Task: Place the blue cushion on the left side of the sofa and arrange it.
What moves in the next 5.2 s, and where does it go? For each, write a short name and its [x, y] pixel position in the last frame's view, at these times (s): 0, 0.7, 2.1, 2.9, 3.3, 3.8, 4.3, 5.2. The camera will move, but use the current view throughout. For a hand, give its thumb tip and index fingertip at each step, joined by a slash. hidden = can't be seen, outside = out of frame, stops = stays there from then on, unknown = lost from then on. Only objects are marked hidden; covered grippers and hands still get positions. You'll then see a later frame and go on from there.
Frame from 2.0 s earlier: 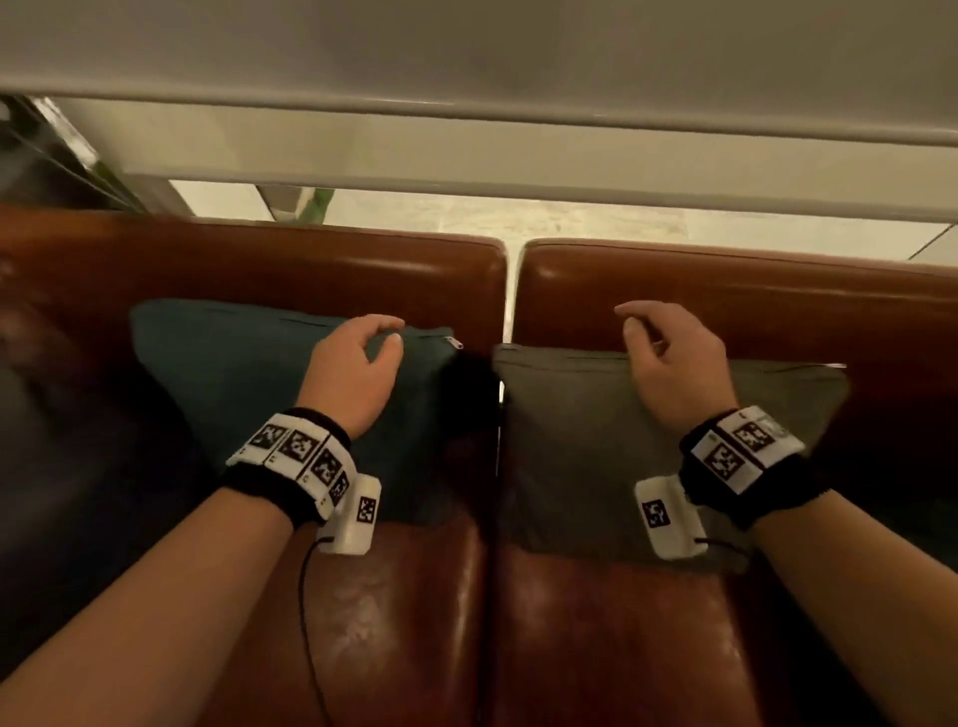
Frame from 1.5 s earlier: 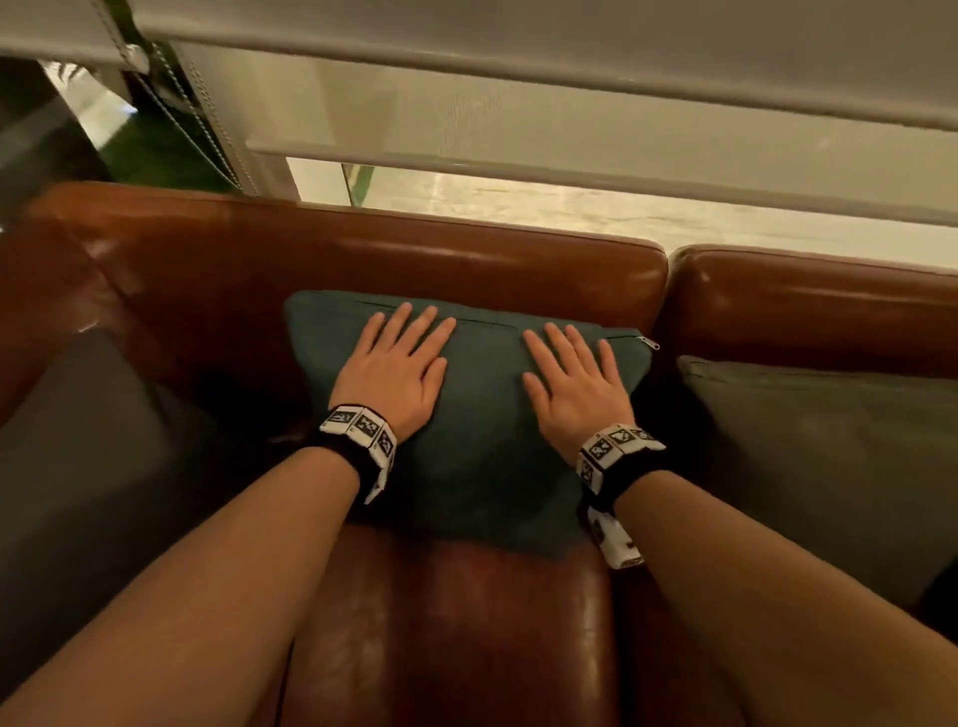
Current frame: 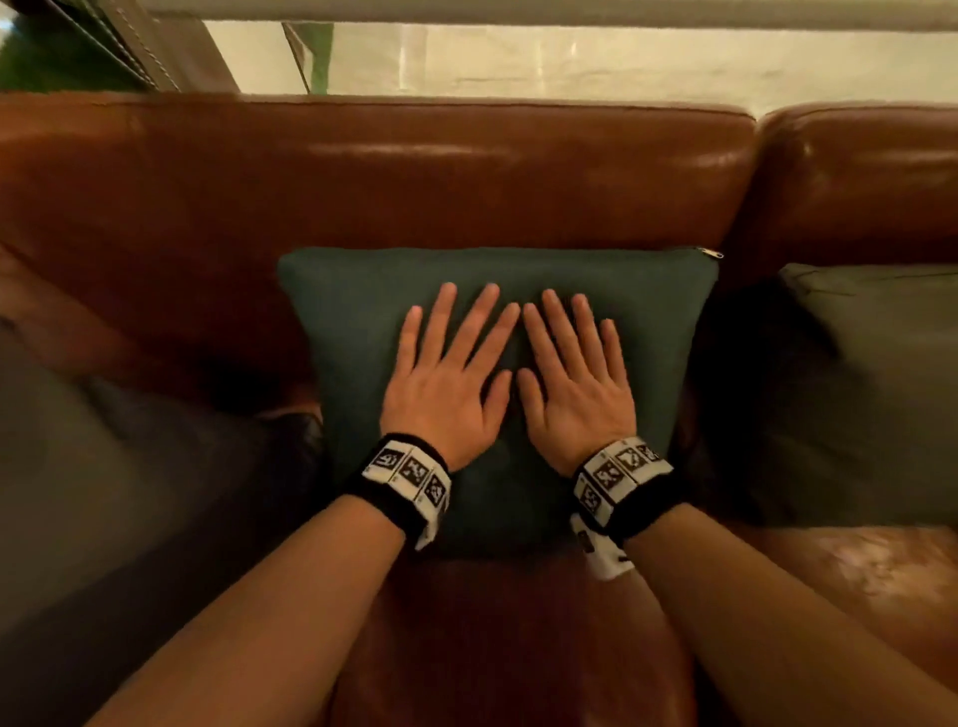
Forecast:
blue-teal cushion: [501, 393] [495, 395] [495, 372] [503, 397] [497, 402] [495, 414] [495, 412] [510, 401]
left hand: [503, 376]/[506, 308] [376, 306]/[364, 260] [502, 520]/[500, 464] [381, 370]/[358, 307] [442, 314]/[434, 272] [369, 281]/[362, 257] [314, 316]/[324, 297] [283, 252]/[308, 292]
right hand: [526, 370]/[534, 308] [628, 300]/[644, 253] [518, 526]/[530, 476] [633, 352]/[655, 296] [553, 300]/[554, 258] [641, 287]/[646, 257] [688, 300]/[692, 291] [771, 261]/[753, 260]

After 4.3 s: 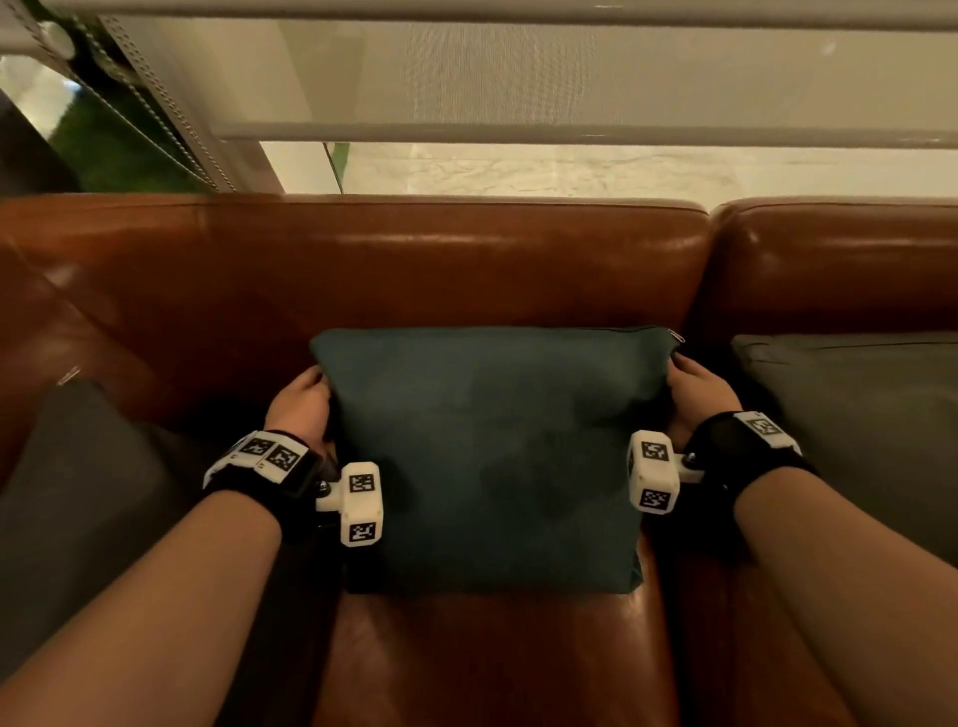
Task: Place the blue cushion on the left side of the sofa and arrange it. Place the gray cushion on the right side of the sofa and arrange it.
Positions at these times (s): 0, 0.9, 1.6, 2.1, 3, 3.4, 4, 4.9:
blue-teal cushion: [494, 453] [508, 443] [502, 428] [405, 455] stops
gray cushion: [105, 540] [105, 540] [105, 540] [105, 540] [89, 687] [112, 696] [120, 690] [126, 671]
left hand: [335, 374]/[344, 357] [313, 325]/[332, 355] [302, 303]/[310, 321] [128, 421]/[156, 419] outside outside outside outside
right hand: [655, 361]/[661, 351] [721, 332]/[708, 329] [720, 330]/[711, 320] [638, 279]/[621, 254] [41, 414]/[77, 417] [33, 445]/[77, 410] [5, 531]/outside [135, 587]/[71, 561]

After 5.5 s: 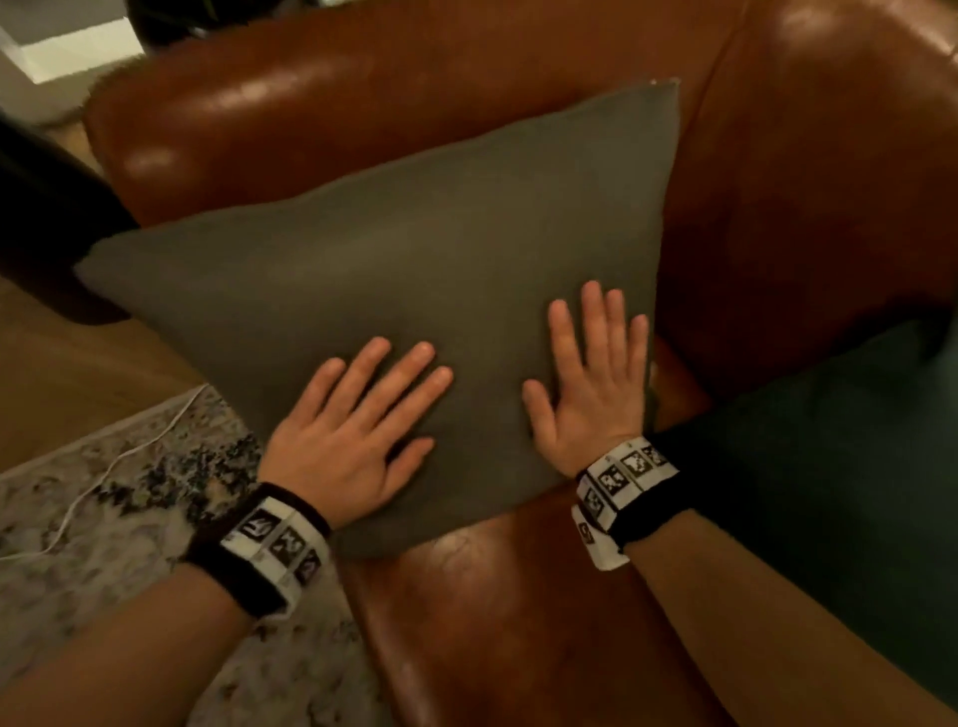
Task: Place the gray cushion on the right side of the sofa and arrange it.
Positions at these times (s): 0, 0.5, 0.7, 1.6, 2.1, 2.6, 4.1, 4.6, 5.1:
gray cushion: [442, 315] [443, 330] [445, 330] [443, 330] [454, 337] [450, 343] [469, 331] stops
left hand: [424, 429]/[433, 358] [424, 514]/[446, 455] [384, 578]/[404, 512] [351, 235]/[332, 180] [377, 201]/[367, 191] [185, 330]/[199, 313] [100, 237]/[153, 315] [246, 371]/[241, 348] [139, 366]/[165, 363]
right hand: [526, 375]/[555, 300] [528, 459]/[562, 396] [564, 404]/[595, 329] [402, 246]/[379, 192] [479, 163]/[464, 152] [649, 206]/[639, 191] [694, 59]/[699, 94] [672, 270]/[660, 252] [706, 227]/[694, 235]

